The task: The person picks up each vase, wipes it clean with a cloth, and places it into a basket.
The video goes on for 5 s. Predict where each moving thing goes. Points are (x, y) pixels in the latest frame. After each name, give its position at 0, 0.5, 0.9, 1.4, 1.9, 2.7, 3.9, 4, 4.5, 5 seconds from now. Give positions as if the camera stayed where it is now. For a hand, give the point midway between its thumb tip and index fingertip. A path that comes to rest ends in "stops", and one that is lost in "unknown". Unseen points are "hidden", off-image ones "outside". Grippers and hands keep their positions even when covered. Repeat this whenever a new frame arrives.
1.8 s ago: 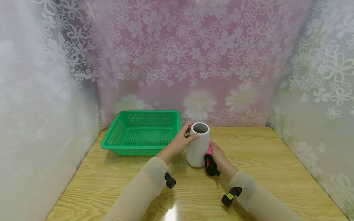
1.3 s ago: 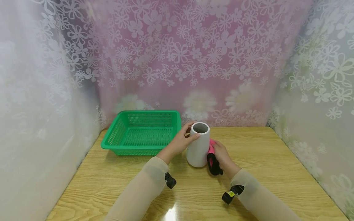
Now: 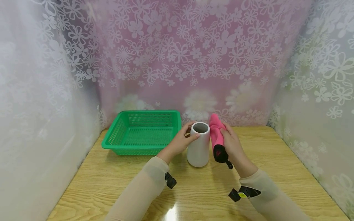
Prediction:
pink cloth with black trim: (218, 139) (215, 129) (211, 128) (206, 128) (208, 130) (209, 134) (209, 154) (209, 154) (210, 157) (210, 158)
right hand: (225, 123) (221, 118) (215, 121) (211, 124) (214, 125) (216, 127) (216, 138) (216, 139) (214, 141) (214, 140)

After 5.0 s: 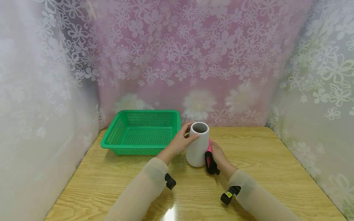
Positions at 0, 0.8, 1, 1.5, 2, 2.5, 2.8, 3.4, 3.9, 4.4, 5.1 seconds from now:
pink cloth with black trim: (210, 158) (214, 151) (215, 148) (217, 140) (216, 133) (214, 126) (210, 126) (205, 127) (206, 128) (208, 131) (208, 143)
right hand: (213, 140) (219, 137) (221, 134) (223, 126) (223, 118) (222, 116) (216, 118) (209, 123) (213, 124) (217, 124) (217, 131)

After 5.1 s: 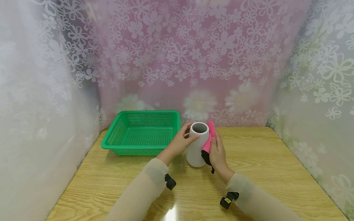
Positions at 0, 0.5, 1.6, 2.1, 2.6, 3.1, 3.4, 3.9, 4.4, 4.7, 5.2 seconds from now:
pink cloth with black trim: (209, 144) (208, 150) (208, 158) (209, 158) (212, 157) (217, 148) (217, 144) (219, 135) (217, 127) (213, 126) (206, 126)
right hand: (217, 132) (216, 136) (216, 143) (215, 141) (218, 142) (225, 134) (226, 128) (228, 120) (225, 116) (220, 118) (212, 122)

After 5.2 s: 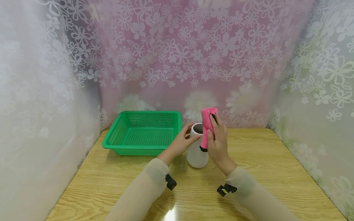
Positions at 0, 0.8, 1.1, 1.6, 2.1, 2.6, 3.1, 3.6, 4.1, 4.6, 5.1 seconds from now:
pink cloth with black trim: (207, 127) (208, 130) (209, 132) (210, 135) (209, 144) (209, 150) (209, 154) (210, 157) (210, 158) stops
right hand: (213, 122) (215, 124) (217, 124) (218, 127) (217, 133) (216, 136) (216, 140) (215, 142) stops

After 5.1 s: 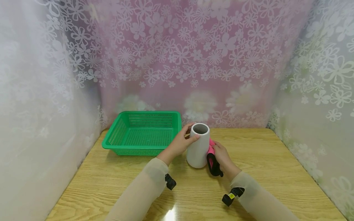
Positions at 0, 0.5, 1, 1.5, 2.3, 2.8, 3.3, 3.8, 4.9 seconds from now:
pink cloth with black trim: (212, 158) (214, 151) (216, 148) (219, 146) (222, 143) (223, 143) (223, 140) (219, 131) (206, 127)
right hand: (216, 143) (220, 139) (223, 135) (226, 131) (229, 129) (231, 129) (232, 126) (227, 120) (210, 123)

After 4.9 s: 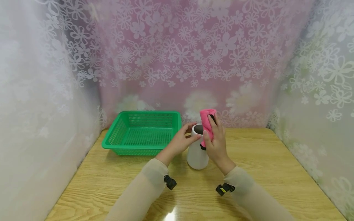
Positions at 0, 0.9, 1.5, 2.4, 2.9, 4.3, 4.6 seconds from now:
pink cloth with black trim: (206, 127) (208, 128) (209, 130) (210, 142) (210, 149) (210, 160) (211, 160)
right hand: (210, 123) (214, 123) (216, 124) (216, 131) (215, 134) (214, 144) (214, 144)

